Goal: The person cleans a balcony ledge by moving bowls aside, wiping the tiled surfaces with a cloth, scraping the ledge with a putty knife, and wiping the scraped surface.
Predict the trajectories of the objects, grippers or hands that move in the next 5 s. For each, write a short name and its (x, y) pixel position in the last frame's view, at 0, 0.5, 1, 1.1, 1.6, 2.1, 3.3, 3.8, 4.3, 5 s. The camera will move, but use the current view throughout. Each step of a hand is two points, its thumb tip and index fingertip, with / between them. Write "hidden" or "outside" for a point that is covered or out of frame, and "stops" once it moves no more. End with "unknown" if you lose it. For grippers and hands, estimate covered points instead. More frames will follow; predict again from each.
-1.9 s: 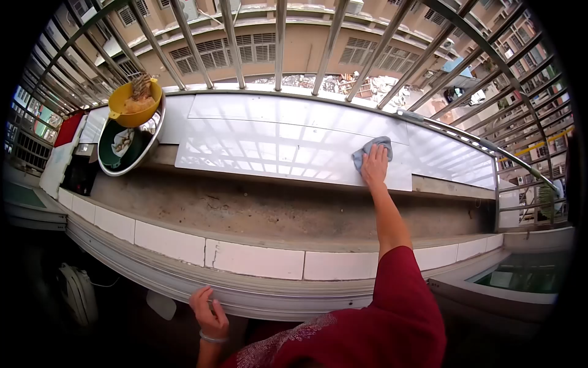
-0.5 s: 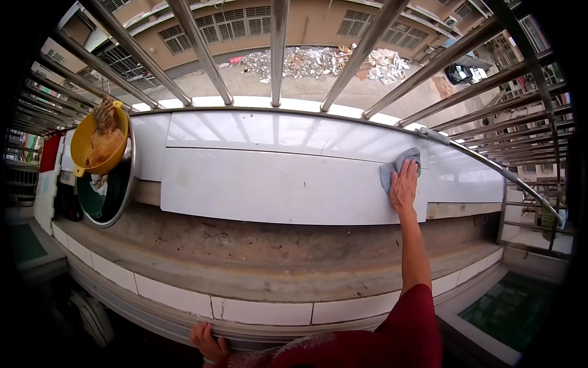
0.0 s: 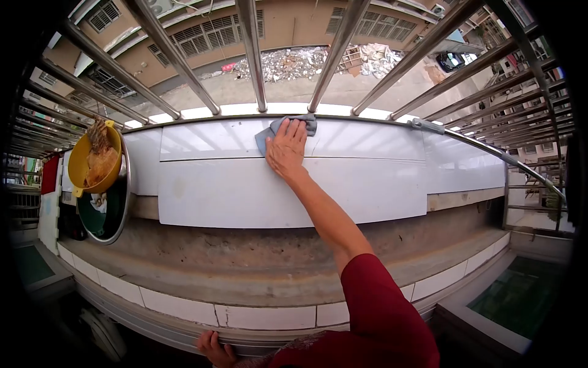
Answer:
blue-grey cleaning cloth: (285, 132) (384, 138) (287, 136) (337, 136) (318, 133) (367, 135) (406, 190) (336, 198) (301, 203) (288, 178)
right hand: (270, 138)/(289, 120) (374, 140)/(390, 132) (280, 148)/(281, 129) (331, 145)/(336, 128) (305, 140)/(318, 124) (359, 141)/(365, 128) (392, 197)/(403, 183) (329, 217)/(333, 197) (290, 227)/(294, 205) (280, 200)/(282, 177)

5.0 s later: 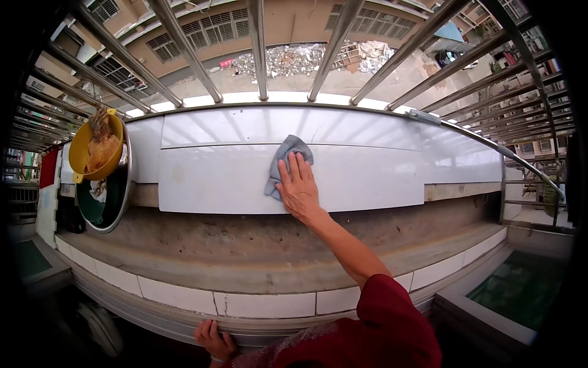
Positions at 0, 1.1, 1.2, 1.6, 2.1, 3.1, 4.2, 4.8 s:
blue-grey cleaning cloth: (288, 164) (352, 125) (392, 132) (242, 122) (330, 119) (264, 119) (167, 158) (188, 182)
right hand: (280, 185)/(283, 162) (346, 130)/(351, 115) (385, 132)/(393, 122) (235, 134)/(237, 115) (324, 125)/(327, 113) (262, 126)/(258, 114) (171, 173)/(163, 159) (197, 200)/(184, 187)

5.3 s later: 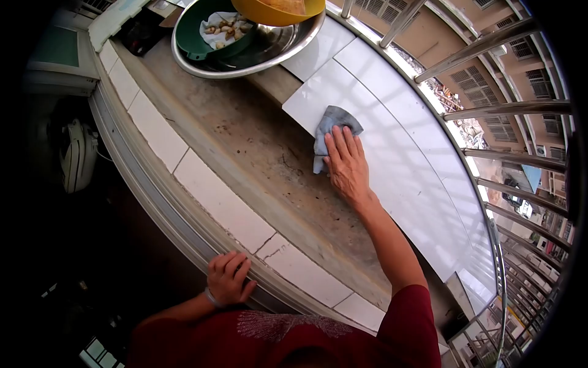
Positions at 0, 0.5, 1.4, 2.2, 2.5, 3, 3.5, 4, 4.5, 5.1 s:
blue-grey cleaning cloth: (335, 133) (315, 94) (459, 238) (415, 199) (347, 116) (371, 141) (452, 265) (415, 169) (430, 218) (451, 310)
left hand: (255, 281)/(248, 262) (254, 280)/(249, 262) (256, 284)/(254, 270) (255, 286)/(253, 274) (254, 283)/(251, 269) (255, 284)/(253, 271) (257, 288)/(256, 281) stops
right hand: (327, 155)/(330, 134) (302, 117)/(310, 94) (452, 236)/(463, 235) (397, 202)/(417, 195) (323, 126)/(345, 110) (348, 150)/(367, 136) (447, 261)/(457, 260) (394, 174)/(412, 163) (415, 222)/(429, 216) (462, 321)/(460, 304)

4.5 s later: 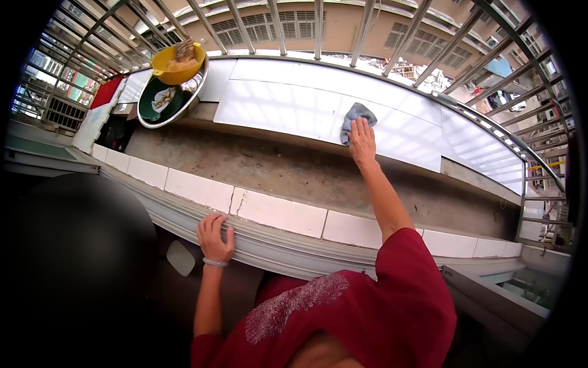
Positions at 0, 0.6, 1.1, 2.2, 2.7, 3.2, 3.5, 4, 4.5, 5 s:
blue-grey cleaning cloth: (357, 122) (439, 168) (430, 178) (379, 174) (337, 189) (334, 184) (326, 187) (337, 191) (355, 197) (362, 201)
left hand: (230, 229)/(224, 219) (230, 229)/(226, 220) (230, 230)/(226, 221) (303, 202)/(303, 200) (313, 172)/(319, 174) (321, 192)/(316, 181) (313, 183)/(311, 186) (318, 182)/(332, 179) (348, 186)/(360, 188) (347, 174)/(365, 191)
right hand: (348, 134)/(354, 121) (460, 165)/(446, 157) (446, 169)/(434, 169) (387, 169)/(381, 169) (357, 185)/(354, 178) (358, 172)/(354, 171) (353, 172)/(347, 174) (360, 172)/(356, 173) (363, 171)/(358, 173) (379, 186)/(361, 186)

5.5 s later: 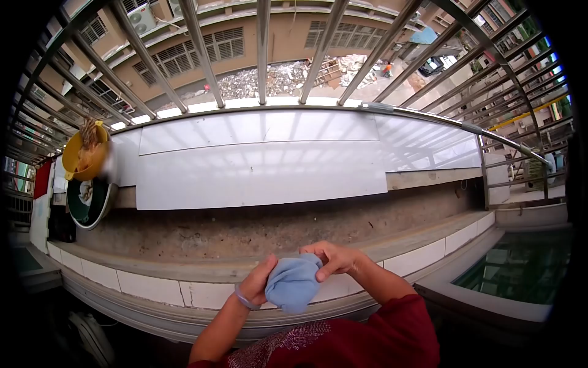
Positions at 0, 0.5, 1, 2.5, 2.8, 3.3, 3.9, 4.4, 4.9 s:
blue-grey cleaning cloth: (293, 282) (373, 156) (359, 175) (283, 161) (217, 170) (377, 160) (210, 165) (370, 156) (349, 186)
left hand: (272, 254)/(296, 264) (216, 292)/(218, 289) (185, 316)/(181, 310) (176, 329)/(165, 335) stops
right hand: (319, 278)/(302, 266) (356, 176)/(368, 169) (361, 168)/(371, 157) (267, 173)/(276, 150) (212, 185)/(210, 162) (370, 164)/(385, 152) (205, 180)/(201, 158) (364, 162)/(376, 148) (340, 194)/(356, 179)

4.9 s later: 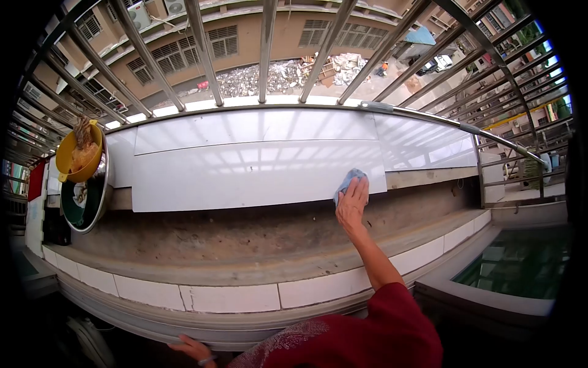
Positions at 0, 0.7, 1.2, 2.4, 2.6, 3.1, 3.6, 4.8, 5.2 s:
blue-grey cleaning cloth: (350, 186) (367, 186) (285, 143) (367, 128) (370, 127) (361, 125) (245, 119) (369, 123) (228, 121)
left hand: (178, 335)/(168, 342) (177, 334)/(165, 341) (175, 334)/(166, 341) (183, 340)/(167, 345) (182, 338)/(165, 346) (188, 341)/(175, 342) (181, 338)/(168, 340) (180, 335)/(167, 344) (184, 339)/(170, 341)
right hand: (341, 194)/(356, 179) (356, 196)/(373, 180) (267, 158)/(275, 134) (357, 124)/(371, 115) (356, 117)/(372, 112) (348, 118)/(361, 113) (244, 131)/(238, 116) (361, 124)/(365, 118) (226, 134)/(220, 120)

